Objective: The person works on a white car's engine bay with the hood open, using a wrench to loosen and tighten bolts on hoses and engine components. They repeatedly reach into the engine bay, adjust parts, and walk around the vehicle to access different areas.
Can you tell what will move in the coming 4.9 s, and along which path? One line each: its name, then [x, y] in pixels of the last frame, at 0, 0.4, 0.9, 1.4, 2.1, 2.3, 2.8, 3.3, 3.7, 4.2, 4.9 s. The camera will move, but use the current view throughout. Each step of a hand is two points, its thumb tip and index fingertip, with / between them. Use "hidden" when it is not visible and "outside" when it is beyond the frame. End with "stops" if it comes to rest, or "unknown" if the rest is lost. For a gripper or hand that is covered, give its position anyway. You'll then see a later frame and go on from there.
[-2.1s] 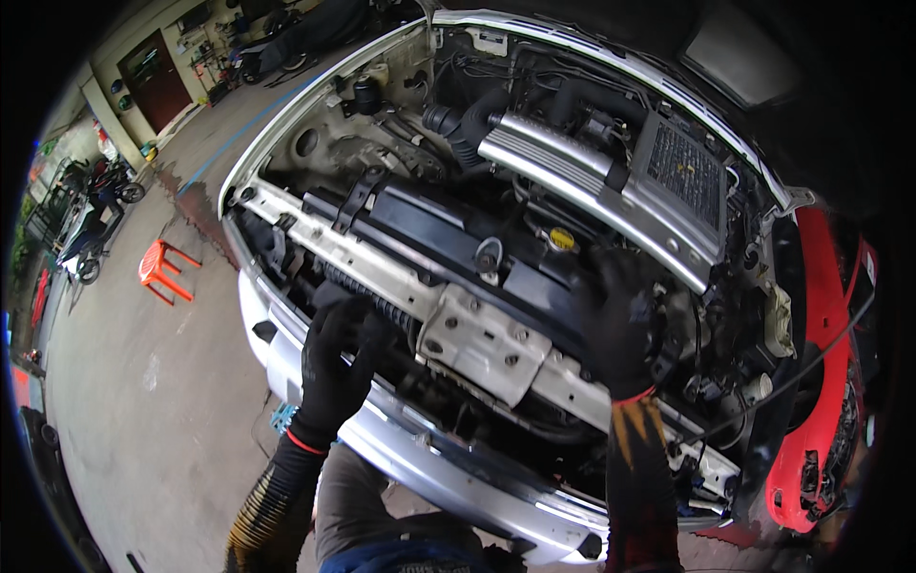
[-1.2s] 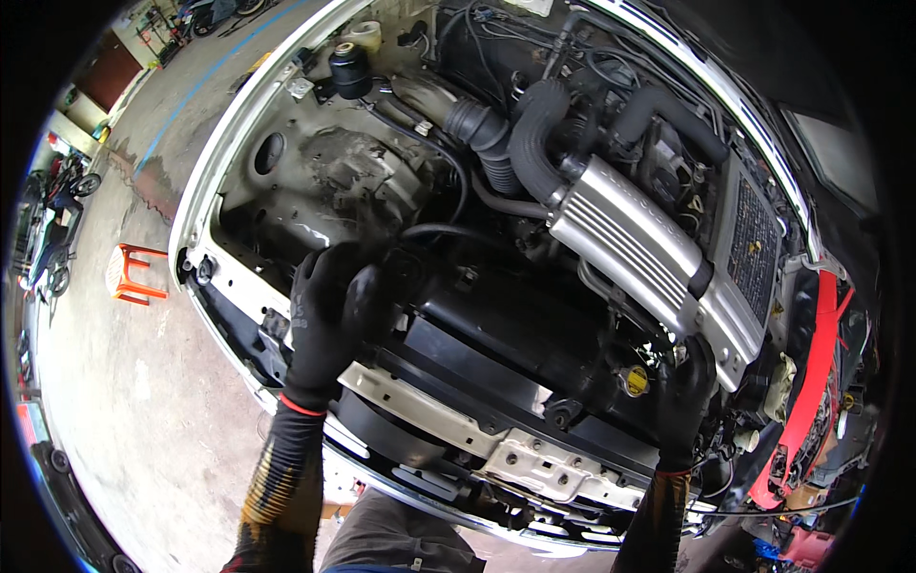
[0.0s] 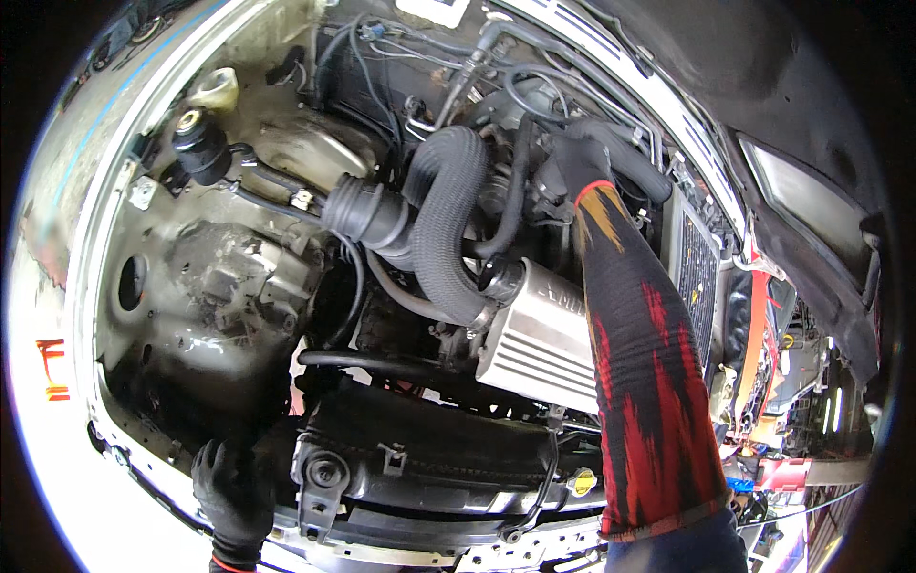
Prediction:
left hand: [262, 460]/[243, 447] [262, 460]/[246, 447] [256, 466]/[244, 447] [244, 464]/[234, 450] [242, 446]/[218, 422] [238, 431]/[235, 411] [221, 558]/[195, 554] outside outside outside outside
right hand: [547, 135]/[562, 143] [571, 147]/[580, 146] [568, 147]/[570, 145] [570, 140]/[570, 131] [635, 181]/[634, 148] [632, 441]/[681, 407] [496, 571]/[522, 561] [495, 571]/outside outside outside outside/[224, 572]

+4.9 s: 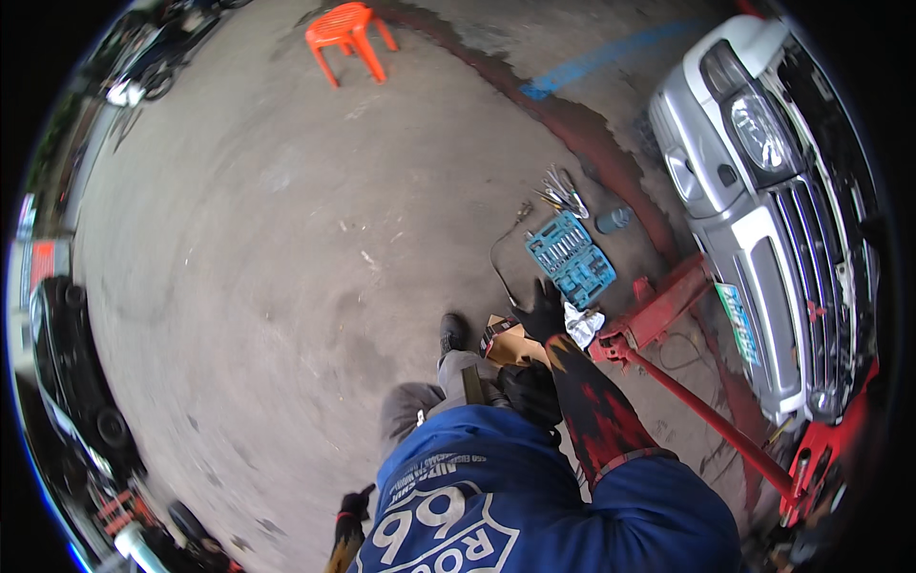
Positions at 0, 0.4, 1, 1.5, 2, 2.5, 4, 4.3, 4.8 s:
long screwdriver with black handle: hidden hidden hidden [543, 185] outside hidden [831, 146] stops
left hand: [369, 492]/[368, 479] [312, 183]/[306, 198] [275, 194]/[267, 209] [331, 128]/[324, 140] [480, 2]/[487, 6] outside [829, 139]/[824, 136] stops
right hand: [511, 311]/[538, 280] [502, 229]/[516, 235] [554, 231]/[562, 225] [544, 182]/[543, 185] outside unknown

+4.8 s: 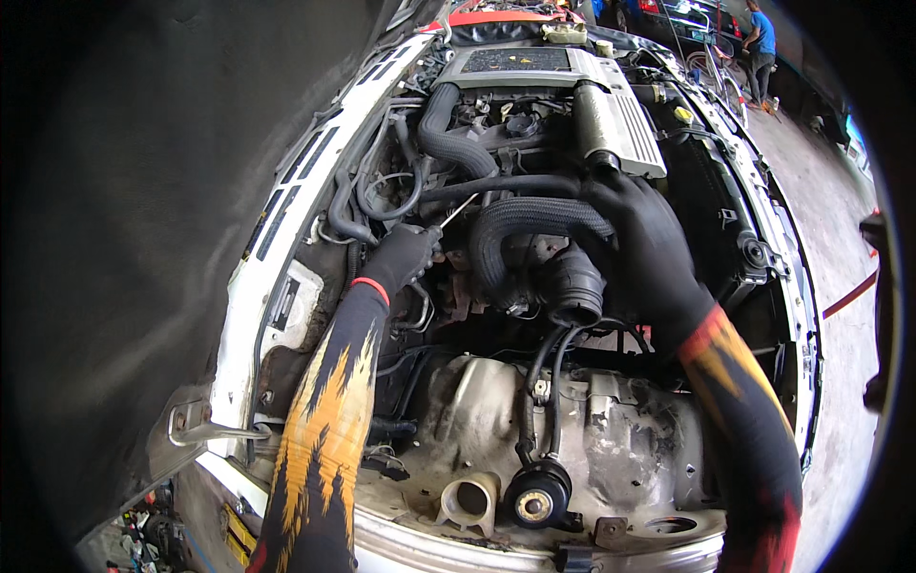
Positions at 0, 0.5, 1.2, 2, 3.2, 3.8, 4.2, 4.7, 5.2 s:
long screwdriver with black handle: [444, 223] [443, 219] [447, 215] [465, 219] [460, 225] [440, 217] [441, 217] [453, 230] [445, 222]
left hand: [441, 231]/[434, 253] [439, 223]/[434, 247] [440, 224]/[422, 241] [462, 230]/[459, 251] [452, 235]/[450, 257] [434, 222]/[427, 244] [432, 221]/[425, 241] [444, 244]/[443, 270] [439, 229]/[430, 255]
right hand: [584, 237]/[586, 204] [520, 178]/[523, 172] [524, 162]/[532, 149] [516, 165]/[527, 153] [519, 177]/[530, 157] stops

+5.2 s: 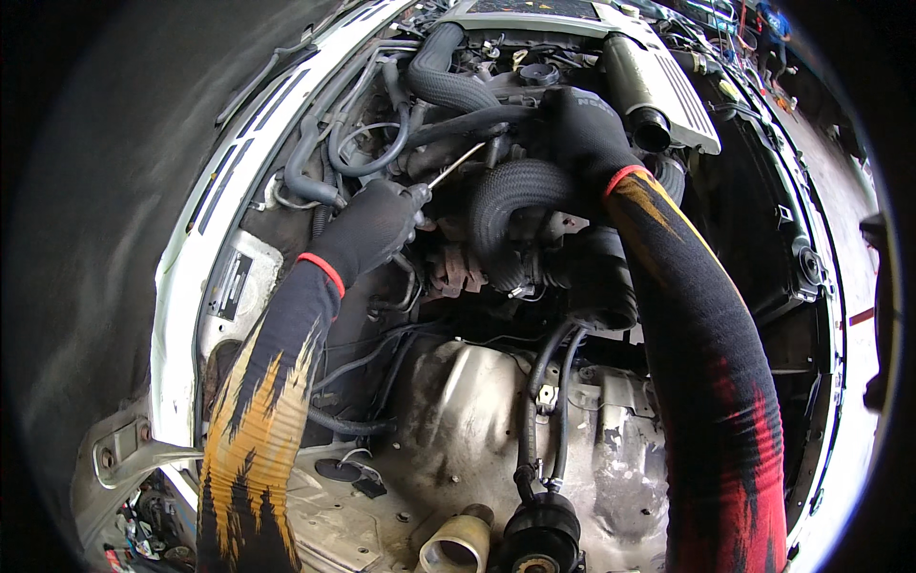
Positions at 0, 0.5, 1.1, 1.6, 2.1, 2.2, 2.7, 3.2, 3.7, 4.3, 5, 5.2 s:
long screwdriver with black handle: [437, 180] [453, 190] [451, 189] [455, 197] [451, 191] [455, 193] [464, 195] [465, 197] [465, 199] [459, 185] [471, 184] [469, 186]
left hand: [429, 189]/[416, 223] [449, 205]/[444, 235] [443, 205]/[437, 237] [446, 217]/[445, 245] [441, 205]/[430, 230] [447, 208]/[436, 233] [458, 214]/[449, 236] [459, 215]/[454, 236] [460, 217]/[457, 239] [447, 200]/[435, 223] [461, 198]/[462, 218] [459, 201]/[465, 220]
right hand: [531, 129]/[549, 109] [537, 128]/[551, 117] [532, 127]/[548, 111] [536, 122]/[550, 108] [539, 117]/[552, 110] [538, 118]/[552, 109] [539, 120]/[549, 104] [543, 112]/[548, 97] [542, 111]/[545, 98] [535, 117]/[548, 103] stops

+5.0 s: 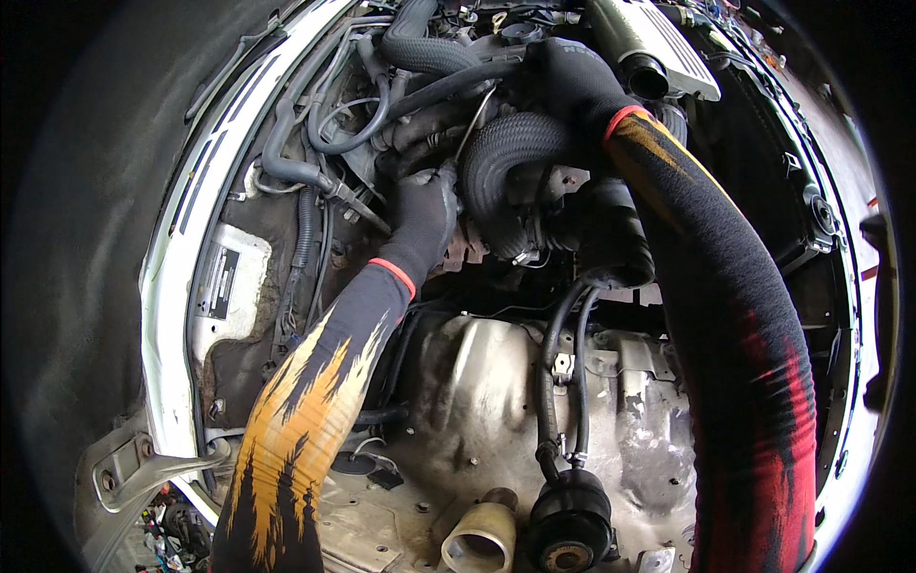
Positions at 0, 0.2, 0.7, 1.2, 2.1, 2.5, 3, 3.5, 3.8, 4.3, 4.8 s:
long screwdriver with black handle: [461, 149] [459, 151] [461, 149] [461, 149] [464, 147] [463, 148] [463, 150] [465, 147] [461, 156] [468, 149] [433, 156]
left hand: [452, 165]/[456, 185] [451, 168]/[458, 187] [450, 168]/[459, 189] [451, 173]/[461, 191] [451, 170]/[461, 190] [452, 171]/[461, 192] [452, 168]/[460, 192] [456, 162]/[464, 180] [457, 157]/[462, 155] [457, 163]/[458, 162] [435, 176]/[427, 178]
right hand: [523, 75]/[532, 59] [524, 75]/[532, 60] [521, 70]/[528, 57] [512, 66]/[515, 63] [511, 67]/[518, 62] [509, 64]/[514, 61] [515, 68]/[519, 62] [457, 50]/[480, 41] [442, 55]/[458, 51] [448, 37]/[461, 32] [458, 46]/[472, 38]

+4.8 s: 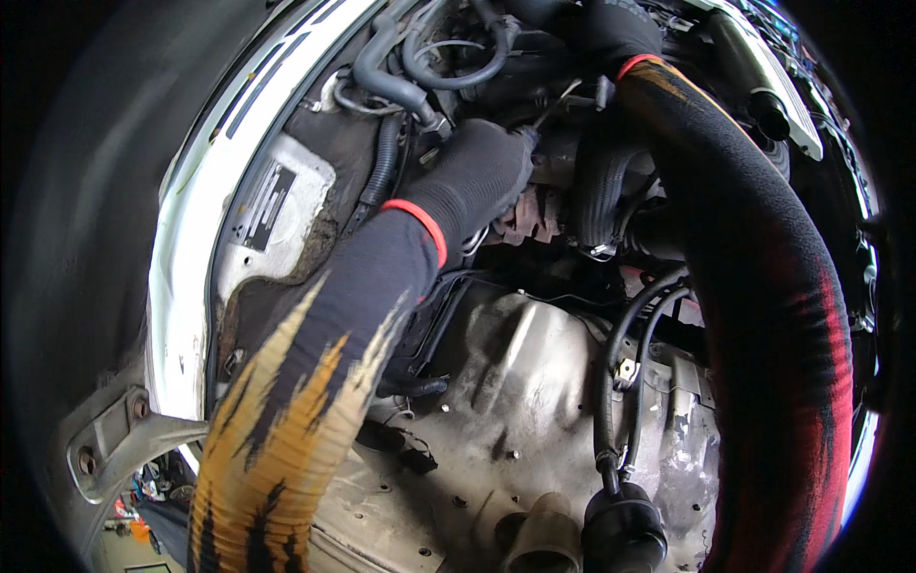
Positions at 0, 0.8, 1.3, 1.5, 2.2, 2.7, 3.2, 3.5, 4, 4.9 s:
long screwdriver with black handle: [541, 119] [549, 117] [561, 117] [561, 120] [561, 125] stops
left hand: [541, 141]/[526, 141] [544, 135]/[535, 144] [565, 139]/[554, 144] [561, 136]/[554, 140] [563, 141]/[560, 160] [562, 145]/[561, 162] [560, 143]/[561, 162] [565, 148]/[564, 158] [563, 141]/[564, 152] [557, 141]/[561, 146]
right hand: [583, 17]/[596, 14] [573, 21]/[593, 17] [570, 25]/[595, 18] [565, 15]/[592, 16] [562, 21]/[591, 22] [567, 19]/[593, 22] [573, 26]/[588, 26] [573, 54]/[583, 49] [575, 27]/[598, 32] [570, 28]/[591, 27]

